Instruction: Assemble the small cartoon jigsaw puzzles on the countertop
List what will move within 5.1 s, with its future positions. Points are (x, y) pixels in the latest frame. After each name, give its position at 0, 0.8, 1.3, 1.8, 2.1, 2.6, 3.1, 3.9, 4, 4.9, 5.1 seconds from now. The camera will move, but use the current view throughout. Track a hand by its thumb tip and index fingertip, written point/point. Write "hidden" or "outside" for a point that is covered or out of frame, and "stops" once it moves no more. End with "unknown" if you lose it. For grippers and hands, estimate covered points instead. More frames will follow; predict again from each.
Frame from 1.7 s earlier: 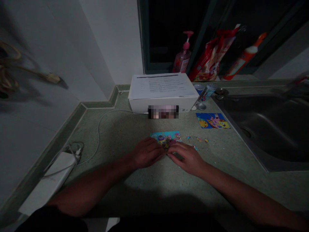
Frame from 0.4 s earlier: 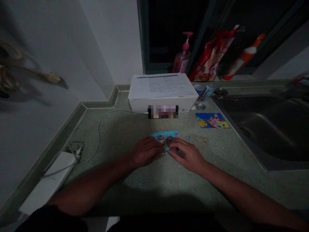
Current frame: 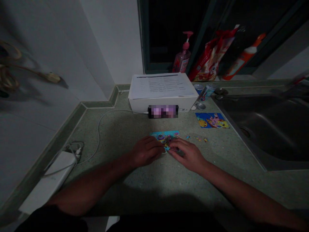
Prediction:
turquoise jigsaw piece: (167, 148) (167, 148) (165, 145) (167, 143) (167, 146) (166, 145) (164, 150) (166, 155) stops
left hand: (162, 152)/(164, 151) (159, 151)/(171, 151) (159, 148)/(164, 148) (162, 147)/(167, 146) (162, 148)/(166, 146) (162, 148)/(166, 145) (163, 153)/(164, 152) (163, 158)/(166, 155) (163, 158)/(166, 155) (163, 158)/(165, 158) (163, 158)/(166, 160)
right hand: (170, 150)/(168, 150) (170, 150)/(166, 149) (168, 147)/(167, 146) (169, 146)/(167, 144) (170, 147)/(166, 144) (170, 147)/(167, 145) (168, 151)/(166, 153) (168, 155)/(171, 159) (169, 156)/(170, 160) (168, 153)/(172, 158) (168, 153)/(173, 158)

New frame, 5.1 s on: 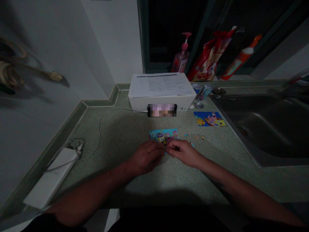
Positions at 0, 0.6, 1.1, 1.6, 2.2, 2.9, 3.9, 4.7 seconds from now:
turquoise jigsaw piece: (165, 150) (162, 147) (163, 147) (164, 139) (157, 142) (157, 143) (157, 144) hidden
left hand: (162, 155)/(165, 156) (159, 149)/(161, 150) (159, 149)/(162, 150) (148, 134)/(151, 129) (149, 141)/(154, 141) (151, 145)/(156, 147) (153, 148)/(158, 149) (145, 137)/(149, 135)
right hand: (166, 150)/(171, 155) (165, 149)/(161, 144) (166, 149)/(162, 145) (167, 142)/(164, 139) (161, 145)/(158, 143) (161, 145)/(157, 143) (161, 145)/(156, 145) (197, 124)/(193, 123)

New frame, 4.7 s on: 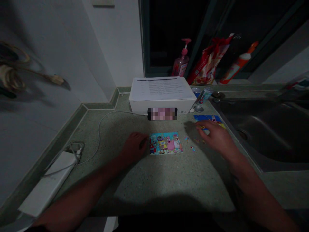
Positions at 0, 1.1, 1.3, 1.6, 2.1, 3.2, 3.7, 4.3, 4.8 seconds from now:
yellow jigsaw piece: (203, 142) (203, 142) (205, 142) (204, 141) (201, 140) (161, 160) (162, 161) (162, 158) (162, 158)
left hand: (145, 141)/(150, 139) (145, 141)/(150, 140) (145, 141)/(150, 139) (145, 141)/(149, 139) (145, 141)/(150, 140) (158, 160)/(163, 158) (160, 163)/(163, 160) (161, 160)/(162, 157) (160, 163)/(161, 161)
right hand: (197, 128)/(193, 127) (211, 139)/(206, 141) (209, 142)/(206, 142) (207, 141)/(206, 143) (205, 141)/(205, 143) (161, 158)/(163, 154) (161, 159)/(163, 155) (160, 158)/(165, 158) (161, 165)/(162, 156)

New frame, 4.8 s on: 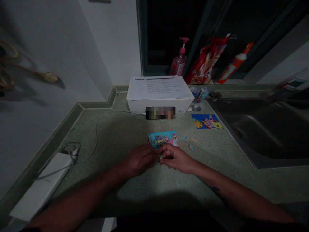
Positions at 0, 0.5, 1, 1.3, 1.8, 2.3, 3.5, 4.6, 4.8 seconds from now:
yellow jigsaw piece: (161, 157) (161, 157) (160, 157) (159, 155) (159, 154) (160, 145) stops
left hand: (158, 162)/(159, 161) (157, 161)/(161, 162) (157, 159)/(157, 161) (155, 158)/(157, 159) (155, 157)/(157, 158) (151, 146)/(152, 146) (150, 147)/(153, 147) (155, 156)/(161, 150) (156, 157)/(162, 150)
right hand: (159, 164)/(160, 155) (160, 164)/(157, 150) (160, 161)/(159, 153) (161, 160)/(161, 156) (161, 158)/(159, 159) (163, 147)/(160, 150) (161, 149)/(157, 149) (164, 149)/(160, 149) (164, 149)/(160, 148)

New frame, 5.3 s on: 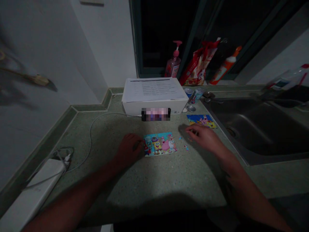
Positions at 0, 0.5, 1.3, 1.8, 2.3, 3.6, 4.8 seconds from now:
pink and tan jigsaw piece: (190, 140) (190, 139) (189, 138) (178, 135) (171, 138) (160, 141) (160, 141)
right hand: (187, 132)/(183, 133) (193, 139)/(190, 141) (192, 140)/(191, 141) (179, 135)/(178, 135) (171, 137)/(173, 139) (161, 142)/(159, 142) (162, 142)/(160, 142)

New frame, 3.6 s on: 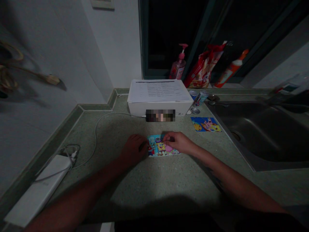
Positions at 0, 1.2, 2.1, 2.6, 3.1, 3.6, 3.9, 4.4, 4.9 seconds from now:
blue and white jigsaw piece: (190, 150) (190, 150) (190, 150) (191, 149) (190, 149) (183, 148) (163, 156) (159, 161) (158, 161)
left hand: (146, 144)/(149, 146) (147, 144)/(150, 145) (145, 144)/(149, 145) (145, 143)/(149, 145) (145, 144)/(149, 145) (146, 144)/(149, 146) (156, 161)/(159, 158) (156, 161)/(157, 161) (158, 161)/(157, 161)
right hand: (164, 143)/(163, 144) (166, 143)/(163, 143) (193, 136)/(190, 138) (193, 152)/(190, 149) (193, 153)/(189, 149) (185, 151)/(188, 150) (165, 160)/(170, 159) (161, 166)/(163, 165) (159, 164)/(161, 163)

